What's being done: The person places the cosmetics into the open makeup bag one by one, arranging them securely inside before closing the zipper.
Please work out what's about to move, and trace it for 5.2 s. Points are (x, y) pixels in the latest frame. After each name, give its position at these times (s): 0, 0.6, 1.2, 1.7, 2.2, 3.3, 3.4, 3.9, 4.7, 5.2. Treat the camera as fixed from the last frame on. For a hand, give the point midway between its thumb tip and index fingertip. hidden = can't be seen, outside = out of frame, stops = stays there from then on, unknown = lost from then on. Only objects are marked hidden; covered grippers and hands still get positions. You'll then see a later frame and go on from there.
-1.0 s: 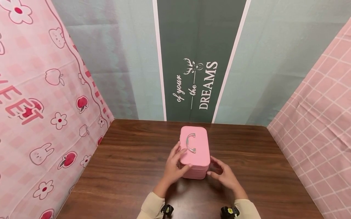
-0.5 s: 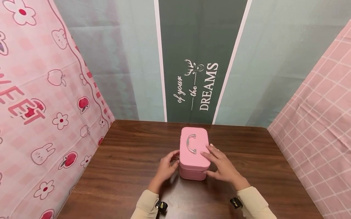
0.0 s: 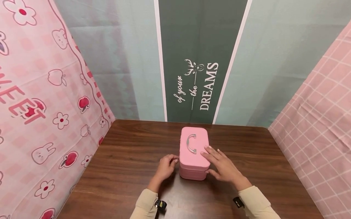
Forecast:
pink makeup case with silver handle: (194, 152) (194, 152) (192, 151) (190, 151) stops
left hand: (181, 162) (181, 166) (179, 168) (176, 168) (173, 165) (171, 164) (170, 164) (171, 168) stops
right hand: (209, 165) (207, 164) (203, 165) (200, 165) (197, 163) (193, 160) (192, 161) (186, 159) (197, 147) (197, 135)

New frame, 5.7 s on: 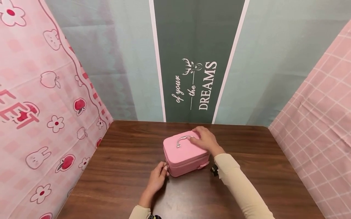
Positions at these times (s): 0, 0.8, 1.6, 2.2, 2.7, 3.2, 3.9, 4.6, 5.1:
left hand: (170, 169) (168, 167) (166, 165) (167, 165) (166, 164) (172, 163) (174, 164) (174, 164) (177, 166)
right hand: (194, 135) (196, 136) (200, 140) (190, 153) (190, 153) (190, 153) (194, 152) (197, 141) (200, 141)

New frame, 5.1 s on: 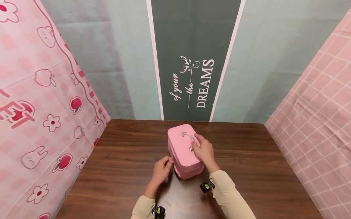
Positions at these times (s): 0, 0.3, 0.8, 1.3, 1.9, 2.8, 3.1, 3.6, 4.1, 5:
left hand: (175, 163) (176, 171) (176, 173) (175, 171) (175, 171) (167, 168) stops
right hand: (198, 138) (199, 137) (199, 138) (200, 140) (192, 128) (196, 130) (200, 131) (190, 141) (184, 156) (180, 151)

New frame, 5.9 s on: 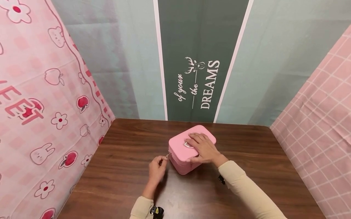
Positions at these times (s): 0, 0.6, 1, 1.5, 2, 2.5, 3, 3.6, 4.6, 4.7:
left hand: (169, 161) (171, 164) (172, 164) (171, 165) (172, 166) (173, 164) (176, 165) (169, 158) (174, 142) (174, 143)
right hand: (190, 151) (186, 147) (186, 145) (191, 148) (197, 148) (197, 148) (194, 150) (202, 152) (213, 157) (213, 157)

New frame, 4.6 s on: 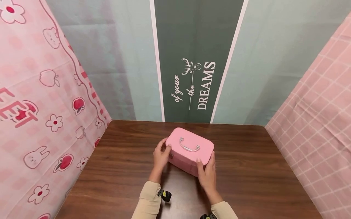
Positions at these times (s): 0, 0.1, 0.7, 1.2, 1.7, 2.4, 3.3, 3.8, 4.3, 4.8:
left hand: (172, 143) (172, 144) (171, 150) (173, 156) (173, 158) (170, 143) (174, 154) (180, 163) (180, 157) (184, 143)
right hand: (210, 157) (211, 157) (212, 150) (212, 146) (212, 147) (212, 156) (211, 146) (209, 141) (209, 150) (205, 161)

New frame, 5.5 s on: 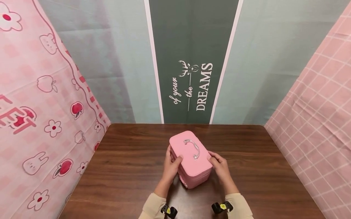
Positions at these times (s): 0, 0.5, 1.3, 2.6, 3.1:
right hand: (212, 156) (214, 149) (217, 160) (217, 145) (217, 146)

